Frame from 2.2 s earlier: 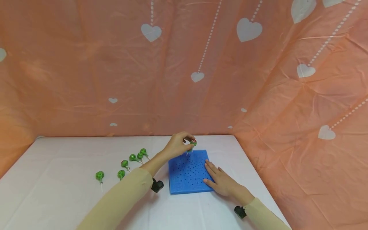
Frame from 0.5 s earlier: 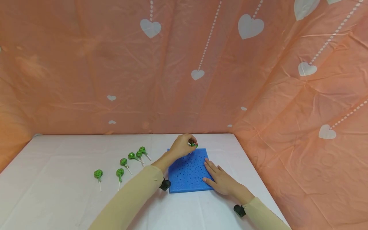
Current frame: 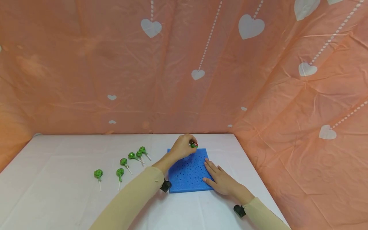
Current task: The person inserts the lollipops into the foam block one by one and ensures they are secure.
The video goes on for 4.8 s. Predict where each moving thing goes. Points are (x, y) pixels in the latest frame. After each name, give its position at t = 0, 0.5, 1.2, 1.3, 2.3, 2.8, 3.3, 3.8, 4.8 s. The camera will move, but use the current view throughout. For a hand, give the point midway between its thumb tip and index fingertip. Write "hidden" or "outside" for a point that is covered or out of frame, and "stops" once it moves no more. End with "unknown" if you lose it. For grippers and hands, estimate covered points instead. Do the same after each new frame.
left hand: (194, 146) (194, 148) (194, 148) (194, 147) (176, 144) (143, 153) (109, 162) (98, 168) (97, 172)

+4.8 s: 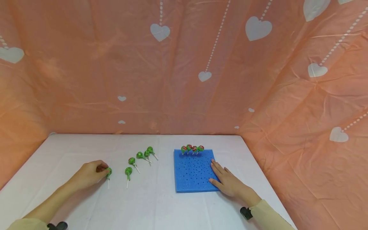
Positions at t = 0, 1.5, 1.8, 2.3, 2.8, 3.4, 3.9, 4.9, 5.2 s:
green and red wrapped lollipop: (108, 171) (131, 156) (143, 152) (161, 149) (176, 149) (182, 153) stops
left hand: (107, 171) (129, 156) (140, 152) (159, 148) (174, 149) (180, 153) (181, 153) (181, 156) (181, 157)

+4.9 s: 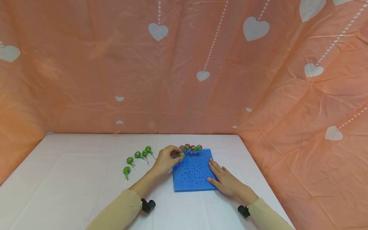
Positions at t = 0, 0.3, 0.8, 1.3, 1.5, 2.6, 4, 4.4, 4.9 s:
green and red wrapped lollipop: (127, 170) (127, 170) (127, 170) (127, 170) (127, 170) (127, 170) (131, 162) (144, 159) (164, 158)
left hand: (180, 156) (180, 156) (179, 154) (163, 151) (155, 153) (127, 169) (130, 161) (144, 159) (162, 158)

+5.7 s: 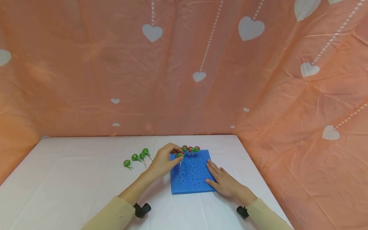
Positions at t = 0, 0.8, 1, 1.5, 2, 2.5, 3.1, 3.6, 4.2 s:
left hand: (181, 156) (184, 155) (184, 155) (184, 156) (184, 157) (183, 158) (182, 156) (168, 152) (137, 153)

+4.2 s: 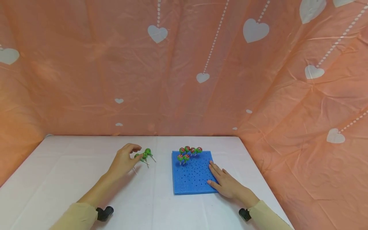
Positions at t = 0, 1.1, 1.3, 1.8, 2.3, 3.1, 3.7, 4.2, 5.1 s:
green and red wrapped lollipop: hidden (131, 163) (130, 162) (130, 160) (133, 157) (154, 155) (173, 153) (188, 153) (193, 154)
left hand: (140, 152) (129, 162) (129, 162) (129, 159) (132, 156) (151, 155) (171, 153) (185, 153) (192, 155)

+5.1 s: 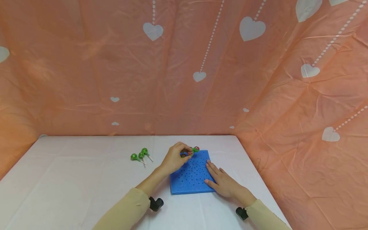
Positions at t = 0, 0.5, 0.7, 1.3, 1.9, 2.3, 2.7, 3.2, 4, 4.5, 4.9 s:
left hand: (189, 154) (189, 156) (188, 156) (188, 158) (188, 157) (185, 153) (171, 150) (145, 148) (132, 156) stops

